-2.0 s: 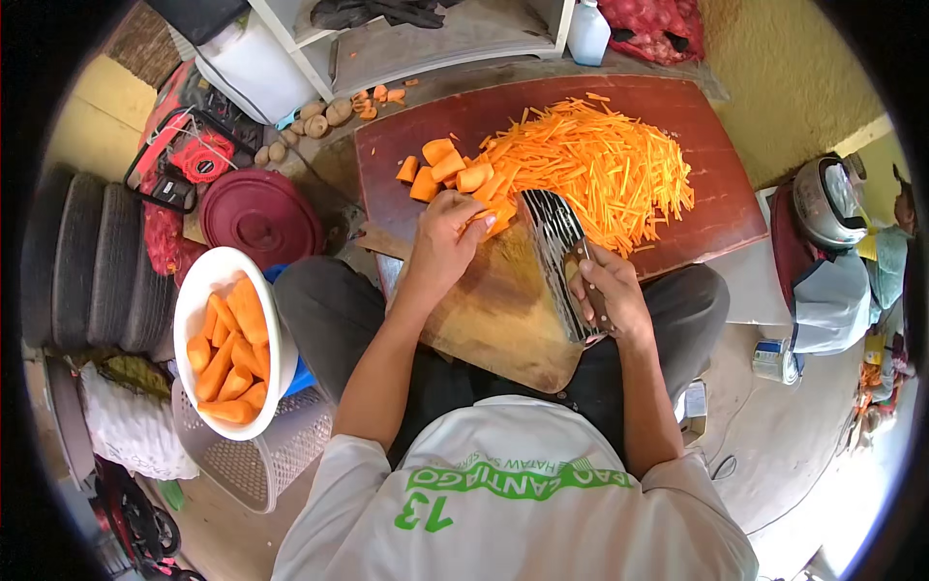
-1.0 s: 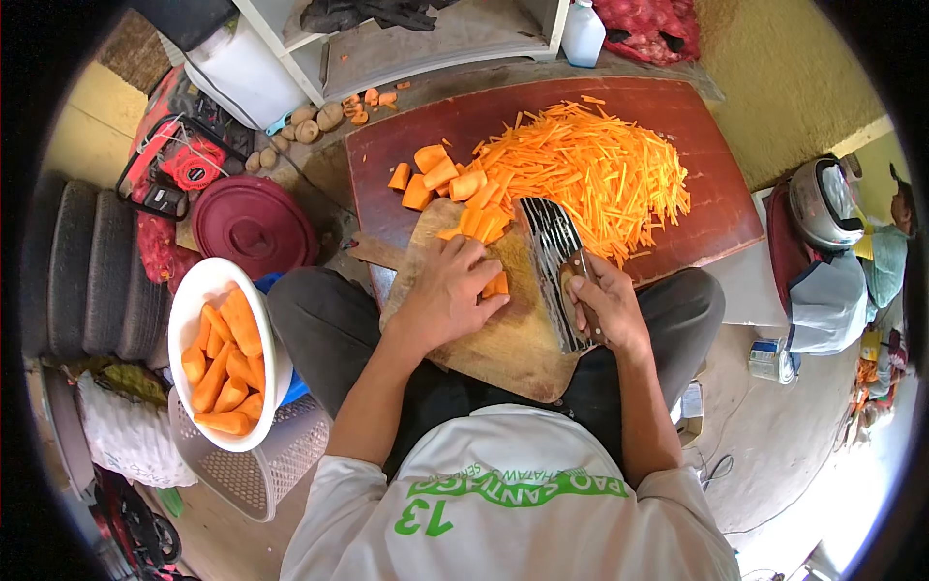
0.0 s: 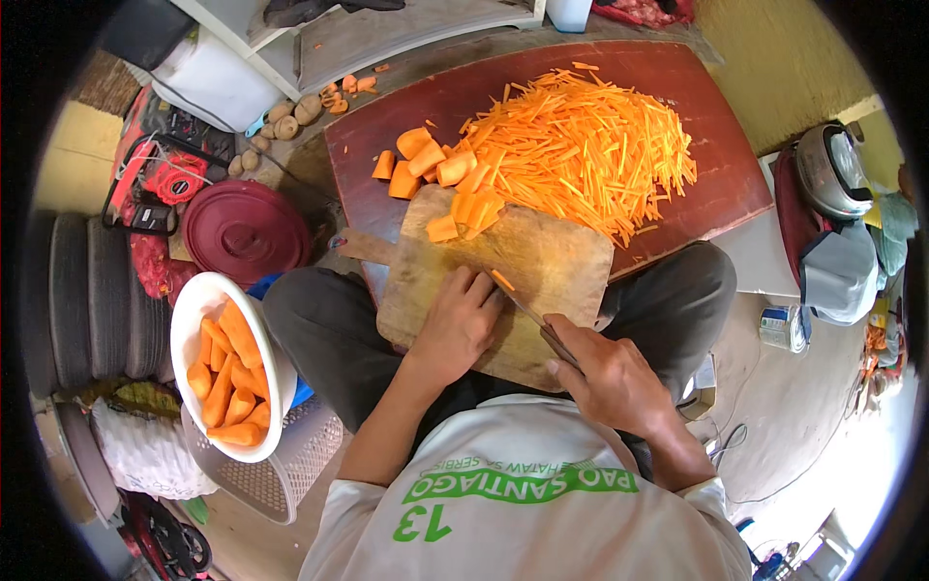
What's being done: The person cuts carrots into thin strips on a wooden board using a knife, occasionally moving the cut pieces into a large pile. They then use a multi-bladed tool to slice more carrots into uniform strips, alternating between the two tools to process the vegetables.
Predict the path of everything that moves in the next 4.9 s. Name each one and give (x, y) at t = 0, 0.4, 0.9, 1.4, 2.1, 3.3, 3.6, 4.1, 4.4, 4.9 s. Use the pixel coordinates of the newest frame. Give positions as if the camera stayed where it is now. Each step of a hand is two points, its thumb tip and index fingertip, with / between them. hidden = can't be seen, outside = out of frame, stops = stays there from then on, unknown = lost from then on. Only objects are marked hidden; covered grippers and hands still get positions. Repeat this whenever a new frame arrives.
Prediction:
kitchen knife with wooden handle: (531, 315) (526, 312) (520, 308) (516, 301) stops
right hand: (555, 366)/(552, 313) (548, 360)/(545, 316) (544, 354)/(542, 313) (541, 346)/(540, 306) (539, 344)/(536, 308) (542, 346)/(538, 310) (539, 344)/(536, 307) (537, 343)/(534, 300) (533, 343)/(530, 297) (532, 349)/(530, 300)

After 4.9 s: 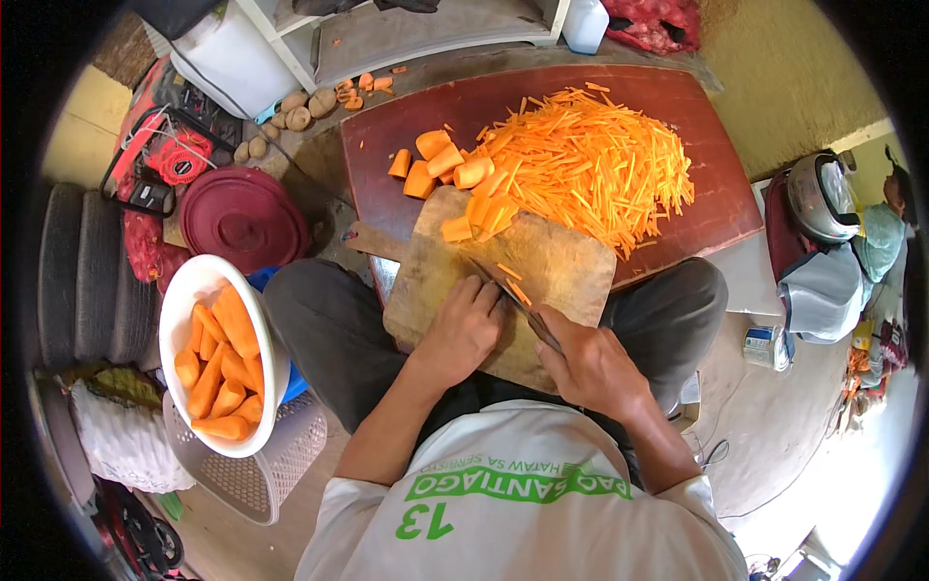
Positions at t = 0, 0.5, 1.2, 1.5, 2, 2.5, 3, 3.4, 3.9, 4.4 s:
kitchen knife with wooden handle: (520, 304) (509, 298) (523, 309) (526, 308) (523, 306) (519, 299) (523, 302) (523, 304) (539, 286) (548, 287)
left hand: (497, 322)/(496, 307) (499, 326)/(497, 311) (497, 324)/(498, 308) (497, 326)/(498, 310) (496, 329)/(497, 306) (499, 324)/(498, 307) (499, 327)/(499, 302) (495, 331)/(498, 303) (492, 319)/(494, 300) (482, 288)/(482, 285)
right hand: (539, 351)/(538, 304) (530, 340)/(527, 296) (542, 351)/(540, 312) (544, 349)/(543, 311) (542, 344)/(541, 312) (541, 342)/(538, 306) (545, 343)/(542, 306) (539, 344)/(537, 301) (559, 327)/(557, 297) (585, 321)/(578, 298)

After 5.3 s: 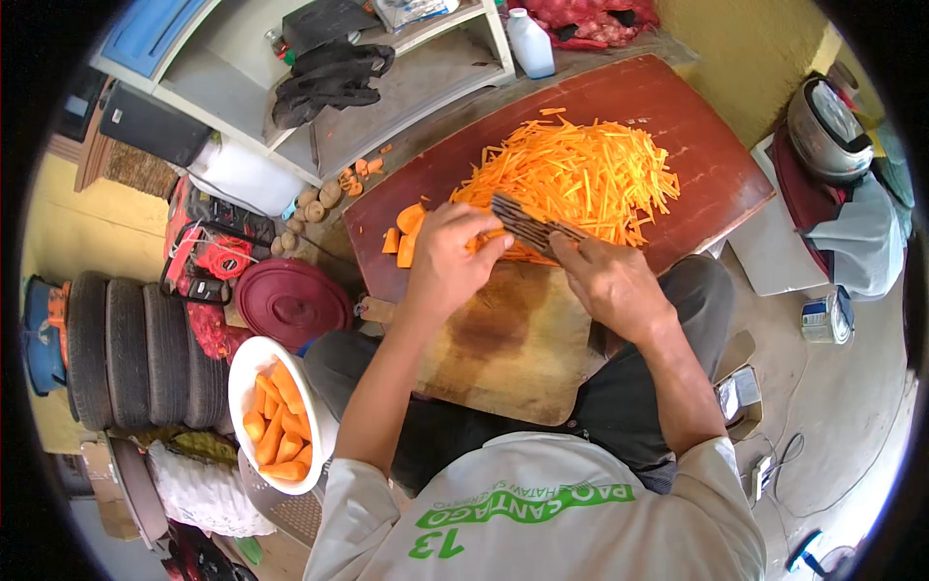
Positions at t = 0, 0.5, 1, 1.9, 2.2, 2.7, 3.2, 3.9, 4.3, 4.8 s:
kitchen knife with wooden handle: (534, 231) (546, 249) (540, 248) (513, 268) (533, 299) (528, 350) (525, 359) (523, 360) stops
flat carrot slices: hidden hidden hidden (440, 293) (463, 320) (488, 340) stops
left hand: (506, 238)/(495, 225) (536, 214)/(520, 205) (516, 202)/(507, 199) (454, 297)/(438, 271) (489, 326)/(469, 303) (500, 360)/(496, 343) (501, 360)/(499, 340) (500, 374)/(503, 353) (499, 370)/(499, 354) (498, 377)/(499, 361)
right hand: (575, 270)/(563, 236) (572, 287)/(549, 250) (572, 290)/(550, 255) (549, 299)/(539, 264) (555, 332)/(546, 294) (555, 383)/(543, 347) (557, 399)/(543, 357) (546, 397)/(535, 360) stops

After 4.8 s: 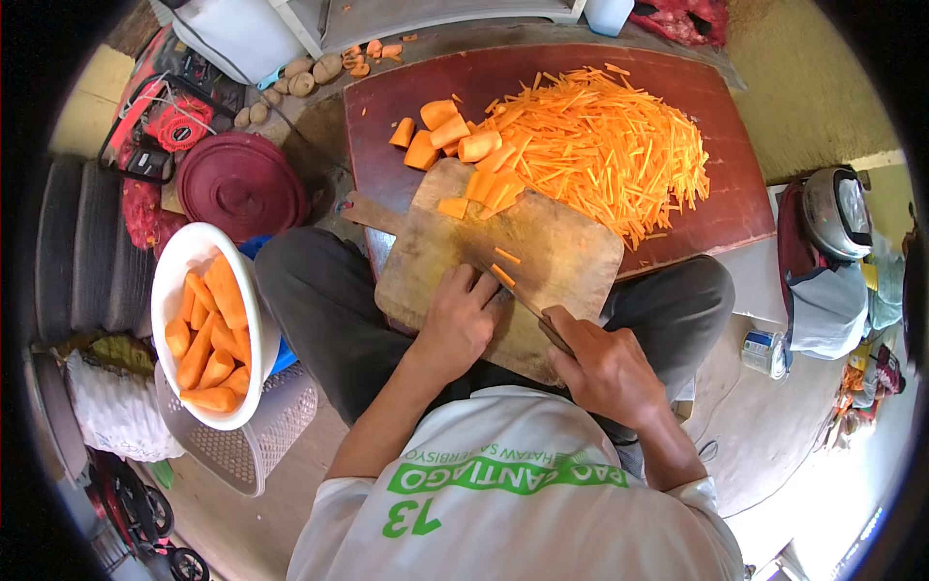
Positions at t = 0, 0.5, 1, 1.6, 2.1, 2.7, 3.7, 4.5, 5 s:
kitchen knife with wooden handle: (530, 308) (521, 299) (521, 294) (517, 294) (532, 291) (523, 297) (532, 283) (617, 191) (615, 219)
left hand: (493, 318)/(496, 300) (492, 313)/(498, 293) (495, 310)/(497, 292) (495, 310)/(494, 292) (488, 310)/(493, 282) (491, 310)/(492, 282) (468, 288)/(478, 270) (504, 254)/(503, 244) (600, 162)/(597, 129)
right hand: (551, 351)/(550, 305) (548, 347)/(545, 304) (548, 343)/(542, 301) (546, 337)/(539, 299) (556, 341)/(551, 297) (544, 333)/(537, 297) (557, 328)/(555, 300) (643, 242)/(643, 212) (632, 272)/(627, 233)

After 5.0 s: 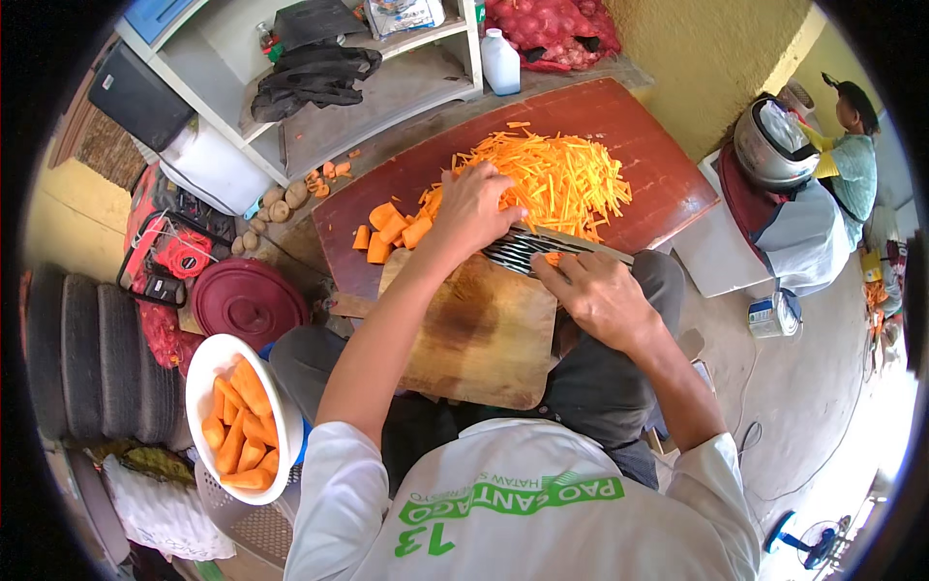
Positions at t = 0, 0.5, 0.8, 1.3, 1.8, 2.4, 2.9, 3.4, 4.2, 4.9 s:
kitchen knife with wooden handle: (531, 253) (513, 255) (511, 260) (510, 264) (496, 295) (498, 331) (495, 350) (485, 346) (462, 328) (486, 330)
small carrot slice: hidden hidden hidden hidden (412, 283) (446, 328) (460, 329) (456, 329) (450, 324) (444, 321)
left hand: (518, 211)/(508, 185) (513, 222)/(503, 183) (502, 221)/(493, 187) (502, 219)/(500, 191) (418, 285)/(405, 267) (462, 352)/(463, 331) (463, 363)/(464, 337) (463, 370)/(465, 342) (463, 363)/(464, 341) (440, 352)/(439, 327)
right hand: (563, 290)/(545, 260) (548, 291)/(532, 264) (549, 295)/(534, 270) (548, 302)/(528, 271) (526, 328)/(522, 296) (529, 361)/(519, 330) (523, 384)/(511, 344) (511, 374)/(500, 338) (496, 355)/(486, 329) (515, 357)/(506, 331)

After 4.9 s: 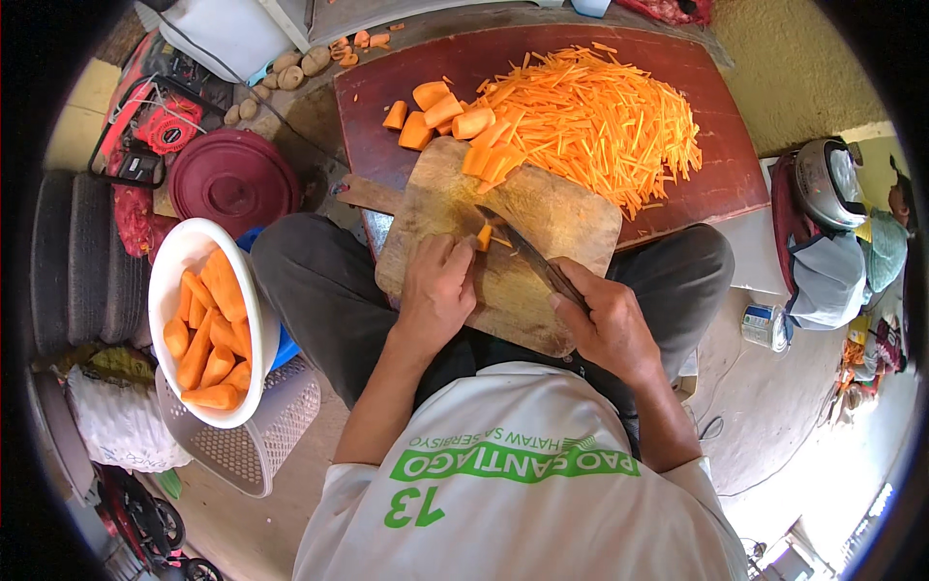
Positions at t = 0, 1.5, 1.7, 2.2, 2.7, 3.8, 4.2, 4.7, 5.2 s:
kitchen knife with wooden handle: (533, 259) (528, 281) (527, 288) (507, 258) (518, 277) (503, 259) (511, 266) (523, 251) (602, 192)
small carrot slice: (483, 235) (489, 244) (491, 249) (497, 251) (503, 254) hidden hidden (488, 244) hidden
left hand: (464, 270)/(473, 241) (481, 288)/(489, 261) (477, 297)/(488, 264) (474, 292)/(488, 258) (478, 284)/(487, 260) (482, 283)/(487, 259) (480, 288)/(485, 260) (464, 269)/(474, 249) (468, 253)/(469, 244)
right hand: (560, 298)/(556, 266) (550, 322)/(548, 278) (549, 333)/(547, 287) (530, 305)/(535, 270) (534, 312)/(530, 268) (531, 304)/(528, 266) (536, 307)/(532, 268) (550, 296)/(549, 269) (619, 225)/(619, 202)

